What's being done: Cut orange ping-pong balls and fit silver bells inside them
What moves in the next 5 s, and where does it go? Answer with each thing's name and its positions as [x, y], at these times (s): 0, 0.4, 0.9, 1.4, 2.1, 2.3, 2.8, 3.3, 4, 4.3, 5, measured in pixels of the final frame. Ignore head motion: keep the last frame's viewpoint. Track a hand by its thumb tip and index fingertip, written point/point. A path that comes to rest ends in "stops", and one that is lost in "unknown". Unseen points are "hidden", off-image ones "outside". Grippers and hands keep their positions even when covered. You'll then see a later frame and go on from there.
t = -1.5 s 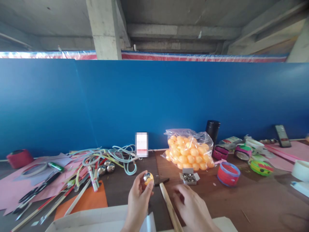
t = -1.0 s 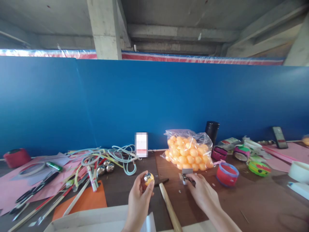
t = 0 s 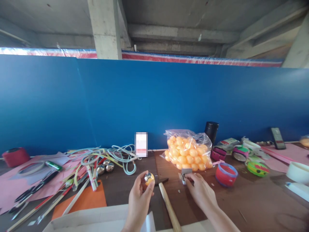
orange ping-pong ball with silver studs: [149, 179] [149, 179] [150, 179] [149, 179] [149, 179] [149, 179] [149, 179] [150, 179] [149, 179] [150, 179] [159, 185]
small silver thumbtack: hidden hidden [185, 174] [183, 174] [175, 182] [174, 182] [174, 182] [173, 185] [172, 187] stops
left hand: [154, 180]/[148, 173] [154, 181]/[148, 173] [154, 180]/[148, 173] [153, 180]/[148, 173] [153, 180]/[147, 173] [153, 180]/[147, 173] [153, 181]/[147, 174] [153, 181]/[147, 173] [153, 180]/[148, 173] [153, 181]/[148, 173] [164, 191]/[159, 177]
right hand: [188, 178]/[186, 179] [188, 177]/[186, 180] [188, 174]/[187, 175] [184, 174]/[183, 175] [176, 182]/[174, 180] [176, 182]/[174, 182] [175, 183]/[174, 185] [175, 184]/[172, 182] [174, 187]/[172, 184] [174, 188]/[172, 186] [172, 185]/[171, 187]

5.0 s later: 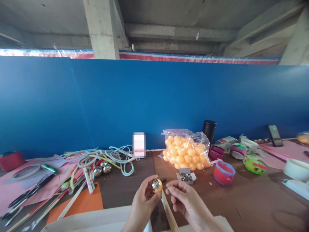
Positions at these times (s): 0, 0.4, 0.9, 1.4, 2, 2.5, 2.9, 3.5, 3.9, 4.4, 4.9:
orange ping-pong ball with silver studs: [157, 186] [161, 190] [160, 190] [161, 191] [161, 191] [161, 191] [161, 191] [161, 192] [161, 193] [163, 194] [161, 189]
small silver thumbtack: [167, 187] [166, 188] [165, 189] [165, 191] [166, 192] [166, 192] [166, 193] [166, 193] [166, 193] hidden hidden
left hand: [162, 192]/[157, 178] [166, 198]/[162, 182] [166, 199]/[163, 180] [166, 199]/[162, 183] [167, 201]/[163, 183] [167, 201]/[163, 183] [167, 201]/[163, 183] [168, 201]/[164, 183] [168, 202]/[164, 183] [170, 205]/[165, 186] [165, 195]/[162, 181]
right hand: [169, 186]/[168, 187] [169, 186]/[167, 190] [168, 188]/[167, 193] [167, 190]/[168, 195] [168, 191]/[169, 197] [167, 191]/[170, 198] [168, 192]/[170, 198] [168, 191]/[170, 197] [166, 192]/[170, 197] [166, 195]/[171, 198] [168, 187]/[171, 194]

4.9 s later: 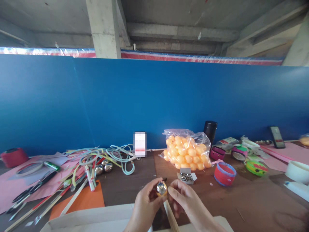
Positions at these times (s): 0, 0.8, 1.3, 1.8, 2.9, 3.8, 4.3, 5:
orange ping-pong ball with silver studs: [162, 188] [148, 181] [146, 179] [144, 178] stops
small hammer with wooden handle: [168, 208] [167, 199] [165, 187] [162, 191] [161, 191] [161, 191] [162, 190] [162, 189]
left hand: [166, 195]/[162, 180] [152, 182]/[146, 173] [150, 180]/[145, 172] [148, 180]/[142, 172] [147, 179]/[141, 171] stops
right hand: [169, 186]/[172, 194] [170, 209]/[169, 209] [167, 206]/[167, 200] [170, 216]/[168, 205] [169, 214]/[167, 206] stops

